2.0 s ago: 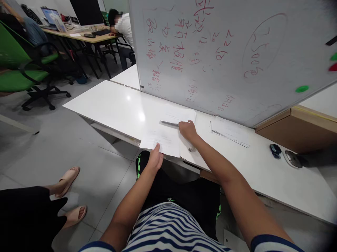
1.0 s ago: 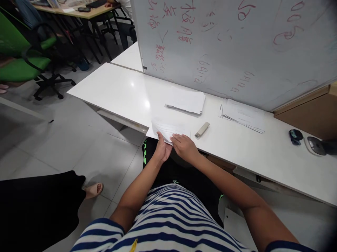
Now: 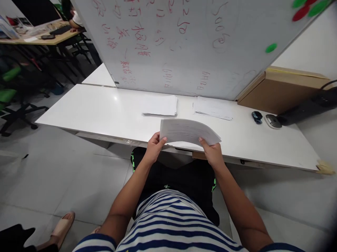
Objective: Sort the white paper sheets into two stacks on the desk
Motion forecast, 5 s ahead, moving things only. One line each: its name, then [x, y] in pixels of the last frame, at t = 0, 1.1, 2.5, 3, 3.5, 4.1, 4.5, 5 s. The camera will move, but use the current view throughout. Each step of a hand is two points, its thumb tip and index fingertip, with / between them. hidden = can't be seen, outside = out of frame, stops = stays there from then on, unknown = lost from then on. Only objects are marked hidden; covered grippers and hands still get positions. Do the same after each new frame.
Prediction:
white printed paper sheets: [187, 132] [199, 139] [192, 155] [194, 155] [193, 157] [193, 159] [191, 158] [190, 158]
left hand: [166, 137]/[166, 132] [192, 138]/[192, 140] [181, 141]/[179, 148] [177, 140]/[178, 146] [175, 140]/[174, 146] [177, 141]/[175, 146] stops
right hand: [200, 137]/[200, 135] [205, 141]/[204, 138] [178, 125]/[180, 121] [179, 125]/[180, 120] [180, 125]/[181, 120] [179, 123]/[182, 120] [174, 121]/[176, 118] [178, 121]/[177, 121]

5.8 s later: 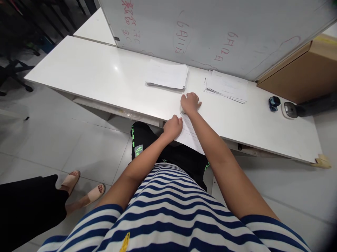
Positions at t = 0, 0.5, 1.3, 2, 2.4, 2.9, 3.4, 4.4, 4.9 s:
left hand: [181, 118]/[179, 122] [181, 118]/[179, 122] [192, 98]/[187, 101] [198, 94]/[199, 95] [196, 93]/[199, 92] [197, 93]/[200, 93] [197, 93]/[199, 93] [179, 129]/[177, 131] [180, 130]/[178, 135]

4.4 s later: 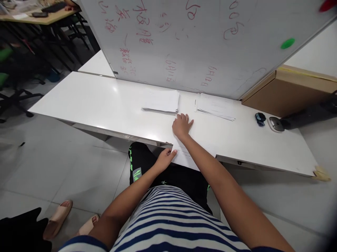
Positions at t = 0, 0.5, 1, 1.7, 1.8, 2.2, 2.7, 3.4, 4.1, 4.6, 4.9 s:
white printed paper sheets: [187, 154] [189, 157] [190, 157] [209, 150] [219, 136] [220, 105] [215, 107] stops
white printed paper sheets: hidden hidden hidden hidden hidden hidden hidden [160, 100] [158, 102] [141, 124] [132, 122]
left hand: [176, 151]/[174, 153] [177, 152]/[175, 157] [173, 153]/[173, 158] [184, 147]/[183, 154] [181, 143]/[182, 147] [162, 120]/[159, 116] [162, 121]/[159, 115] [162, 121]/[160, 116] [163, 120]/[161, 115] [148, 124]/[148, 122] [136, 128]/[135, 124]
right hand: [177, 119]/[177, 115] [177, 118]/[176, 115] [199, 114]/[194, 112] [225, 162]/[221, 158] [234, 147]/[229, 144] [236, 114]/[232, 113] [209, 105]/[213, 95] [168, 111]/[166, 112] [170, 106]/[168, 104] [155, 133]/[151, 132] [159, 124]/[158, 113]

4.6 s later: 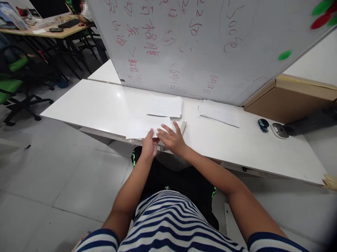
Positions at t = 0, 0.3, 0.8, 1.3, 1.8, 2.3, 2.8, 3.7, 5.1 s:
white printed paper sheets: [147, 129] [139, 127] [146, 133] [149, 137] [153, 137] [152, 137] [154, 137] [134, 139] [149, 138]
white paper sheet: hidden hidden [164, 107] [163, 111] [166, 94] [157, 131] [156, 135] hidden hidden
white paper sheet: hidden hidden hidden hidden hidden hidden hidden [163, 109] [158, 131]
left hand: [154, 129]/[154, 127] [143, 133]/[141, 129] [148, 140]/[145, 134] [150, 143]/[149, 135] [152, 143]/[149, 136] [147, 140]/[155, 131] [157, 140]/[157, 131] [130, 143]/[132, 135] [140, 142]/[157, 132]
right hand: [161, 138]/[156, 137] [165, 130]/[163, 119] [171, 119]/[168, 115] [170, 117]/[170, 118] [176, 110]/[174, 102] [165, 150]/[157, 141] [167, 152]/[158, 144] [163, 118]/[163, 114] [164, 153]/[157, 146]

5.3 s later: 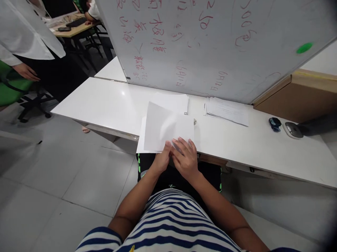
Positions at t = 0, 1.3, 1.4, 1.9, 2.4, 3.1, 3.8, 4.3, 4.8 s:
white printed paper sheets: [163, 137] [204, 138] [203, 139] [199, 139] [201, 141] [199, 141] [200, 141] [196, 155] [196, 151]
right hand: [174, 154]/[166, 146] [212, 144]/[212, 141] [213, 142]/[212, 141] [209, 142]/[207, 136] [210, 143]/[208, 138] [208, 141]/[207, 136] [208, 145]/[208, 143] [205, 156]/[205, 153] [204, 153]/[205, 151]

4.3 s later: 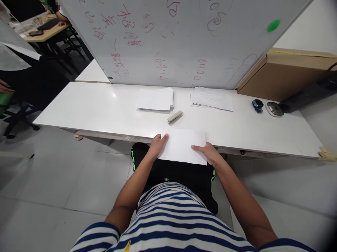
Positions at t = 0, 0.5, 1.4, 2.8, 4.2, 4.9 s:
right hand: [191, 145]/[192, 143] [191, 142]/[192, 141] [191, 142]/[194, 140] [170, 108]/[175, 104] [165, 113]/[168, 106] [158, 104]/[164, 95]

